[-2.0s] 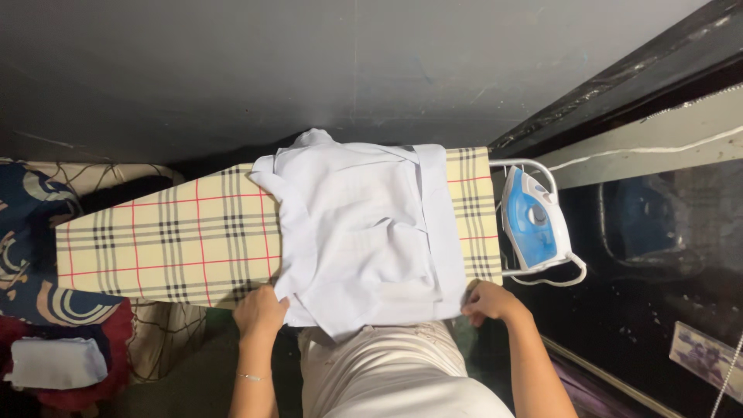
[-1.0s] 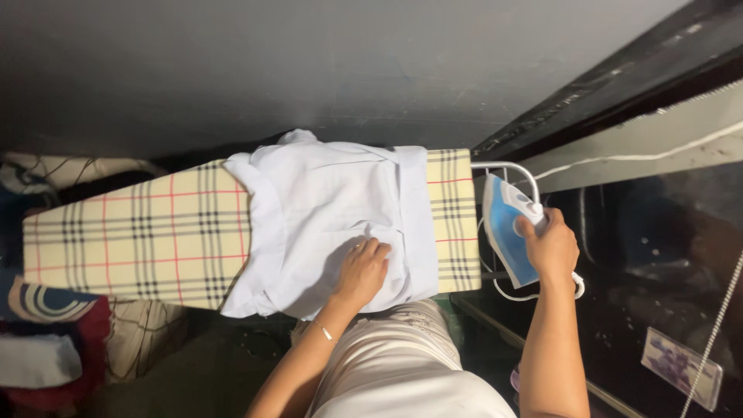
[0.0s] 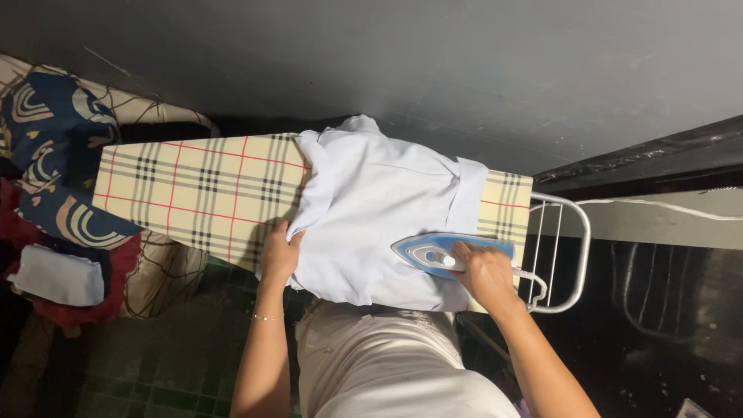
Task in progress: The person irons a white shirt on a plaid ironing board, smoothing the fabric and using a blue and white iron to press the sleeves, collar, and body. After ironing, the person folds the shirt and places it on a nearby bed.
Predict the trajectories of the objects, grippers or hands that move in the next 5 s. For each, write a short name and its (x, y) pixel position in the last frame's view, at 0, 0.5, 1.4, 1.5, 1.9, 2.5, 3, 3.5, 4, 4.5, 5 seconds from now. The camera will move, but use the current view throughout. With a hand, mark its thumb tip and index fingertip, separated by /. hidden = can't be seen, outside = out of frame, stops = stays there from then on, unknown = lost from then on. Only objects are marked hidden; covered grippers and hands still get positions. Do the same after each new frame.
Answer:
blue and white iron: (450, 255) (374, 242) (421, 244) (432, 246) (473, 256) (475, 273) (507, 286) (457, 214) (381, 199) (365, 202) (467, 213)
left hand: (303, 231)/(286, 221) (289, 222)/(286, 226) (286, 239)/(275, 227) (287, 240)/(276, 226) (320, 220)/(298, 208) (296, 191)/(281, 179) (291, 186)/(275, 187) (292, 204)/(280, 194) (263, 202)/(258, 212) (264, 200)/(259, 209) (265, 199)/(259, 206)
right hand: (453, 271)/(455, 251) (371, 257)/(375, 241) (414, 257)/(426, 247) (423, 261)/(439, 251) (477, 265)/(497, 244) (492, 298)/(491, 265) (517, 303)/(521, 279) (457, 220)/(476, 207) (371, 215)/(383, 182) (358, 217)/(368, 191) (460, 208)/(499, 188)

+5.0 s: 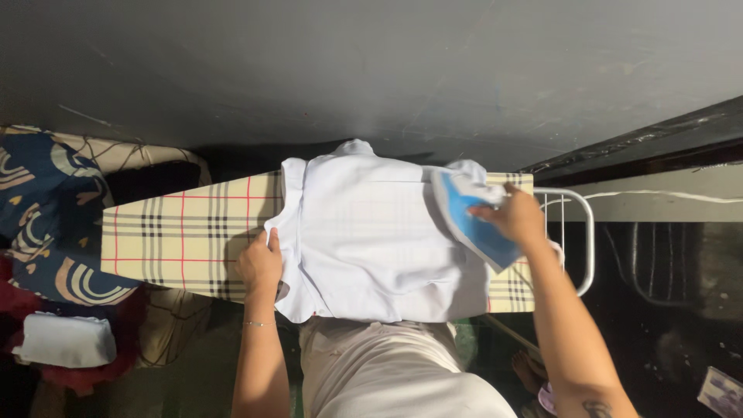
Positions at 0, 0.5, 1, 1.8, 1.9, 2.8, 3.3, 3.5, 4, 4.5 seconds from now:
blue and white iron: (478, 217) (488, 225) (496, 275) (498, 248) (482, 241) (490, 235) (445, 231) (500, 238) (606, 266) (599, 252)
left hand: (275, 231)/(268, 238) (313, 213)/(292, 205) (320, 265)/(296, 272) (405, 261)/(407, 236) (392, 256)/(383, 224) (375, 254)/(358, 223) (376, 249)/(366, 222) (408, 247)/(403, 220) (584, 285)/(590, 262) (606, 279)/(596, 244)
right hand: (472, 214)/(506, 189) (503, 210)/(494, 221) (504, 258)/(514, 274) (496, 254)/(507, 233) (483, 250)/(493, 229) (485, 239)/(499, 220) (450, 239)/(459, 219) (509, 245)/(527, 227) (626, 271)/(643, 259) (621, 256)/(635, 245)

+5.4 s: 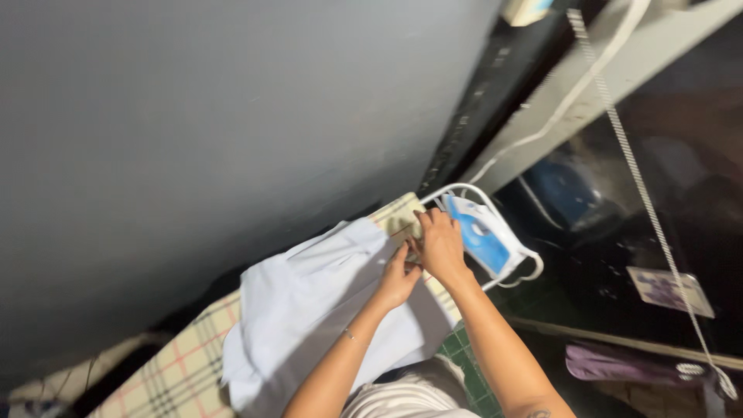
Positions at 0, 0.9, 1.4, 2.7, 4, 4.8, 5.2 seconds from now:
white shirt: (329, 313) (347, 304) (352, 301) (308, 306) (324, 289) (347, 292) (312, 307)
left hand: (418, 268)/(407, 241) outside (324, 413)/(310, 406) (265, 326)/(271, 329) (188, 372)/(184, 344) outside/(225, 409) (219, 382)/(221, 368)
right hand: (409, 239)/(417, 212) (226, 282)/(242, 262) (226, 287)/(232, 277) (261, 348)/(263, 328) (321, 254)/(312, 247) (307, 186)/(302, 181) (223, 259)/(221, 251)

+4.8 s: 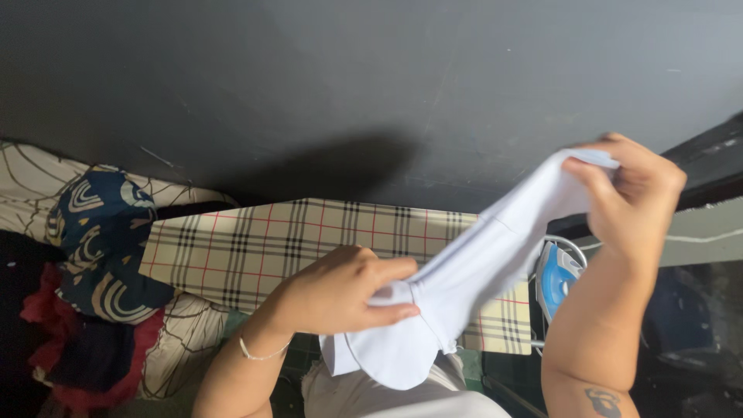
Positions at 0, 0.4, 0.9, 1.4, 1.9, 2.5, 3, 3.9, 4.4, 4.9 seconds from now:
white shirt: (459, 273) (385, 266) (365, 273) (358, 279) (359, 281) (361, 284) (396, 288) (403, 285) (408, 286) (420, 284)
left hand: (412, 314)/(409, 293) (328, 271)/(327, 262) (282, 292)/(266, 266) (310, 245)/(304, 239) (286, 265)/(278, 272) (274, 284)/(271, 279) (351, 290)/(352, 281) (400, 358)/(425, 336) (366, 288)/(358, 283) (428, 309)/(430, 289)
right hand: (572, 165)/(573, 158) (383, 180)/(384, 172) (341, 201)/(341, 190) (353, 242)/(342, 234) (308, 309)/(325, 262) (271, 328)/(296, 261) (364, 291)/(367, 271) (444, 308)/(450, 288) (338, 331)/(379, 285) (421, 317)/(412, 309)

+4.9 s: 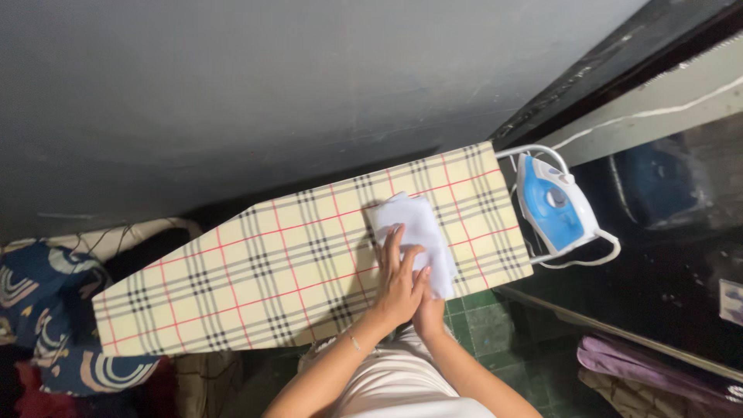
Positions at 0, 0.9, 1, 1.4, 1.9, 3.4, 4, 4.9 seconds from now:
white shirt: (412, 244) (416, 240) (415, 240) (461, 230) (500, 218) (511, 223) stops
left hand: (428, 269)/(422, 249) (397, 233)/(368, 208) (396, 232)/(358, 213) (450, 222)/(438, 219) (481, 217)/(457, 185) (481, 195)/(442, 157) stops
right hand: (424, 272)/(414, 267) (414, 254)/(407, 217) (417, 250)/(408, 217) (466, 234)/(466, 202) (497, 224)/(500, 190) (482, 191)/(505, 140) stops

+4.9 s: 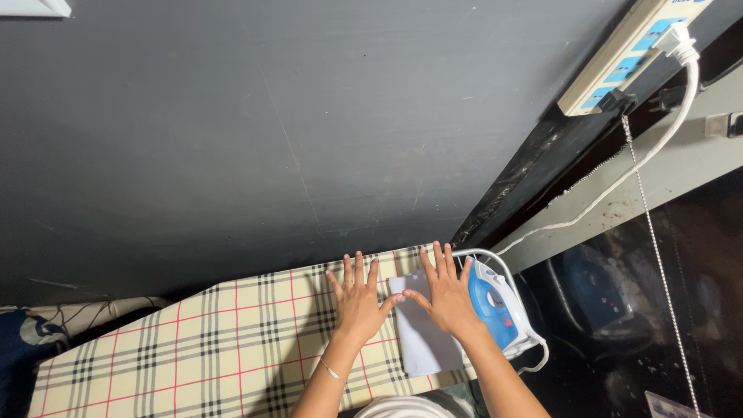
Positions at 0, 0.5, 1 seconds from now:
left hand: (403, 295)/(373, 260) (402, 296)/(372, 262) (358, 331)/(335, 281)
right hand: (405, 292)/(425, 249) (406, 293)/(424, 253) (550, 297)/(581, 243)

